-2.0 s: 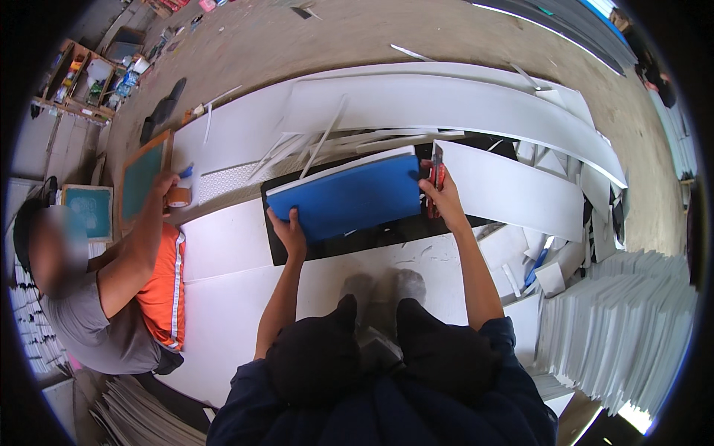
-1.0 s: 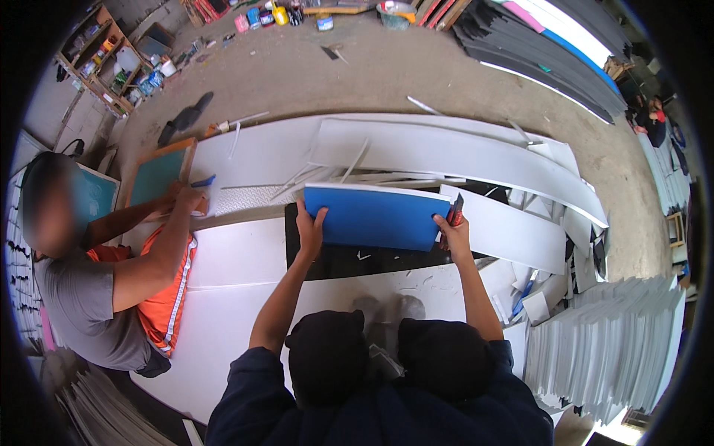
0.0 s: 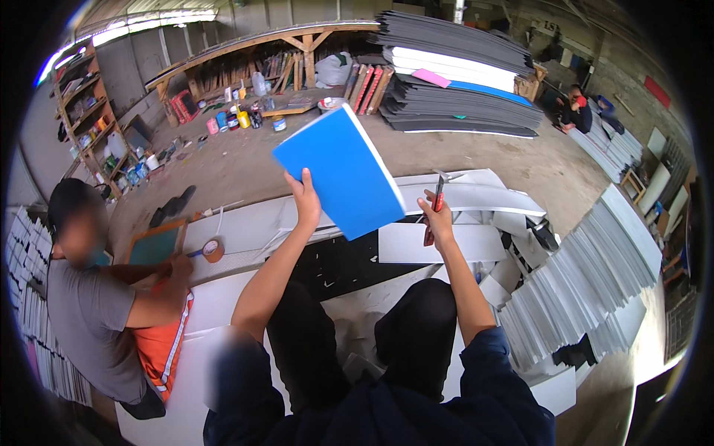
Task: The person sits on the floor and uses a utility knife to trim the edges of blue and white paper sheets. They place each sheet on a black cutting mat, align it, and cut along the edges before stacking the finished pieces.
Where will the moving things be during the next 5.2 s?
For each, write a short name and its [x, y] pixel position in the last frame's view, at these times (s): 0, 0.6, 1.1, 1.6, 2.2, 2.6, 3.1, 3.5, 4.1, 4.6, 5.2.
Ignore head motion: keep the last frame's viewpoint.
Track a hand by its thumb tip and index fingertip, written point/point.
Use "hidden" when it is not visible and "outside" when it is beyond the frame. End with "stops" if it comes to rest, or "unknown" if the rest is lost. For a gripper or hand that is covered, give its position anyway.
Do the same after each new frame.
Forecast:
blue rectangular template sheet: [338, 173] [331, 237] [324, 240] [357, 282] [347, 280] stops
white rectangular sheet: [377, 156] [329, 214] [319, 217] [346, 245] [373, 273] [374, 276] [371, 274] [372, 275] [360, 251] [365, 267] [363, 260]
red utility knife: [435, 209] [367, 219] [359, 229] [378, 247] [366, 245] [366, 245] [364, 246] [357, 242] [365, 262] [378, 282] [355, 241]
left hand: [304, 167]/[293, 162] [310, 238]/[298, 227] [303, 239]/[293, 231] [338, 262]/[328, 260] [329, 267]/[315, 263] [335, 262]/[329, 244] [357, 266]/[348, 248] [360, 285]/[347, 247] stops
right hand: [419, 198]/[424, 196] [352, 227]/[355, 224] [343, 230]/[350, 223] [367, 248]/[376, 256] [354, 249]/[365, 251] [355, 251]/[366, 248] [362, 247]/[367, 250] [357, 244]/[363, 246] [365, 263]/[370, 264] [379, 285]/[384, 286] [354, 245]/[359, 245]

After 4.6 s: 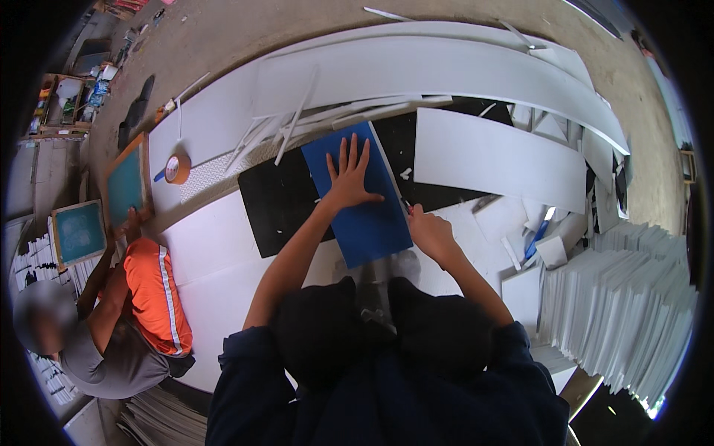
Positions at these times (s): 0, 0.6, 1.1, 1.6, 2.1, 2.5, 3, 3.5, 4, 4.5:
white rectangular sheet: [392, 178] [388, 167] [386, 157] [392, 178] [402, 196] [406, 207] [392, 181] [401, 196] [394, 172] [397, 184]
red utility knife: [409, 210] [376, 131] [394, 174] [409, 209] [377, 129] [389, 156] [409, 214] [377, 130] [403, 194] [414, 212]
right hand: [411, 216]/[418, 215] [374, 138]/[382, 137] [393, 178]/[399, 179] [410, 211]/[417, 210] [378, 136]/[385, 137] [389, 160]/[396, 161] [411, 221]/[418, 222] [378, 137]/[386, 138] [404, 201]/[411, 202] [414, 219]/[422, 218]

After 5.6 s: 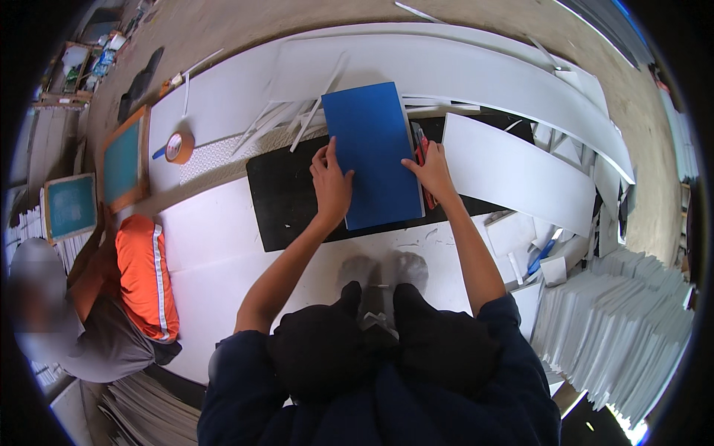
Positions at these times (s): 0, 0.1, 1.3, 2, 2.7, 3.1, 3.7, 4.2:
red utility knife: [425, 162] [432, 160] [416, 180] [422, 222] [427, 239] [416, 170] [419, 192] [422, 220]
left hand: [349, 170]/[342, 146] [351, 170]/[355, 148] [398, 216]/[394, 151] stops
right hand: [411, 159]/[428, 150] [419, 158]/[433, 154] [415, 184]/[419, 182] [420, 229]/[427, 228] [427, 247]/[432, 246] [415, 176]/[421, 178] [417, 199]/[422, 198] [420, 227]/[426, 227]

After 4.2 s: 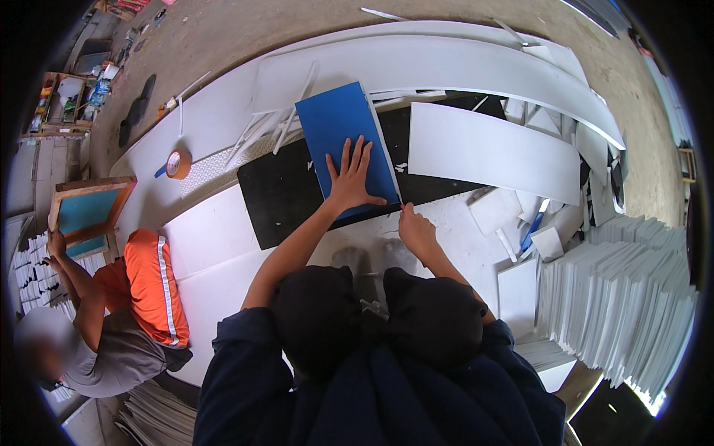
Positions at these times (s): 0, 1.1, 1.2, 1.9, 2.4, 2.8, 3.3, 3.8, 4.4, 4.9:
blue rectangular template sheet: [348, 149] hidden hidden [347, 150] [349, 150] [346, 154] [346, 129] [285, 47] [304, 60] [330, 79]
white rectangular sheet: [384, 145] hidden hidden [383, 144] [386, 142] [380, 139] [388, 123] [352, 32] [362, 47] [388, 61]
red utility knife: [403, 207] [390, 160] [390, 161] [405, 215] [436, 148] [444, 154] stops
thin white strip: hidden hidden hidden hidden hidden hidden hidden outside [404, 13] [396, 210]
right hand: [402, 214]/[408, 214] [390, 167]/[397, 167] [389, 167]/[396, 166] [405, 221]/[410, 220] [437, 159]/[444, 152] [394, 172]/[397, 153] [396, 142]/[400, 136] [360, 181]/[368, 77] [413, 85]/[422, 65] [385, 98]/[368, 83]

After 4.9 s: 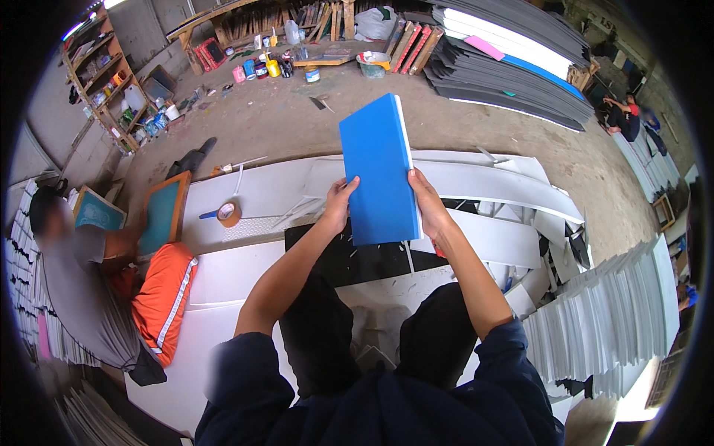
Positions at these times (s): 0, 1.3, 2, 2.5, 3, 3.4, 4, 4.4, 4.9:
blue rectangular template sheet: [378, 171] [375, 219] stops
white rectangular sheet: [409, 162] [422, 171] [593, 404] [541, 422] [552, 418] stops
red utility knife: [437, 248] [437, 248] [437, 248] [437, 248] [437, 248] [437, 248] [437, 248] [432, 232] [443, 224]
left hand: [357, 177]/[354, 178] [399, 170]/[398, 160] [575, 395]/[598, 364] [530, 410]/[542, 397] [551, 401]/[570, 380] [487, 231]/[483, 210] [374, 234]/[371, 225] [419, 247]/[408, 234] [419, 223]/[410, 223]
right hand: [410, 170]/[400, 170] [452, 193]/[457, 179] [571, 438]/[580, 432] [527, 441]/[532, 443] [552, 432]/[558, 430] [539, 280]/[534, 273] [443, 248]/[444, 245] [431, 253]/[442, 236] [445, 242]/[452, 229]

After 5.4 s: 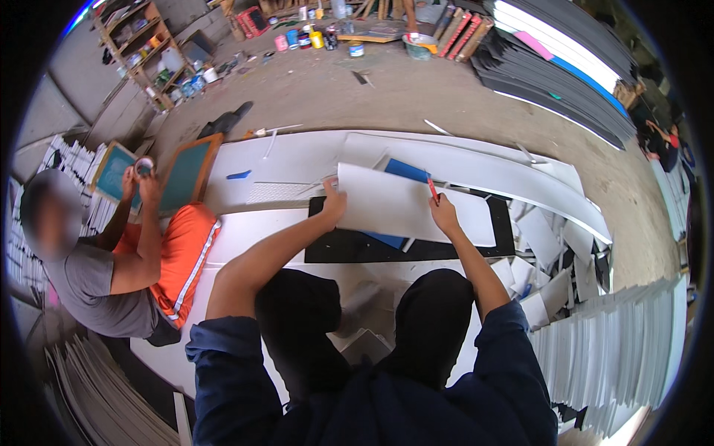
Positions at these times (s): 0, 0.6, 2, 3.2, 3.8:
blue rectangular template sheet: [405, 173] [405, 173] [400, 200] [404, 237] [407, 232]
red utility knife: [434, 194] [445, 198] hidden [464, 193] [465, 199]
long white sheet: [414, 209] [436, 248] [443, 244] stops
thin white strip: [408, 244] [408, 244] [408, 244] [408, 244] [464, 183]
left hand: [346, 192]/[334, 181] [378, 201]/[365, 187] [373, 207]/[366, 185] [370, 224]/[352, 208] [380, 214]/[375, 200]
right hand: [429, 199]/[435, 200] [443, 209]/[452, 209] [440, 197]/[447, 184] [460, 215]/[470, 205] [465, 186]/[468, 189]

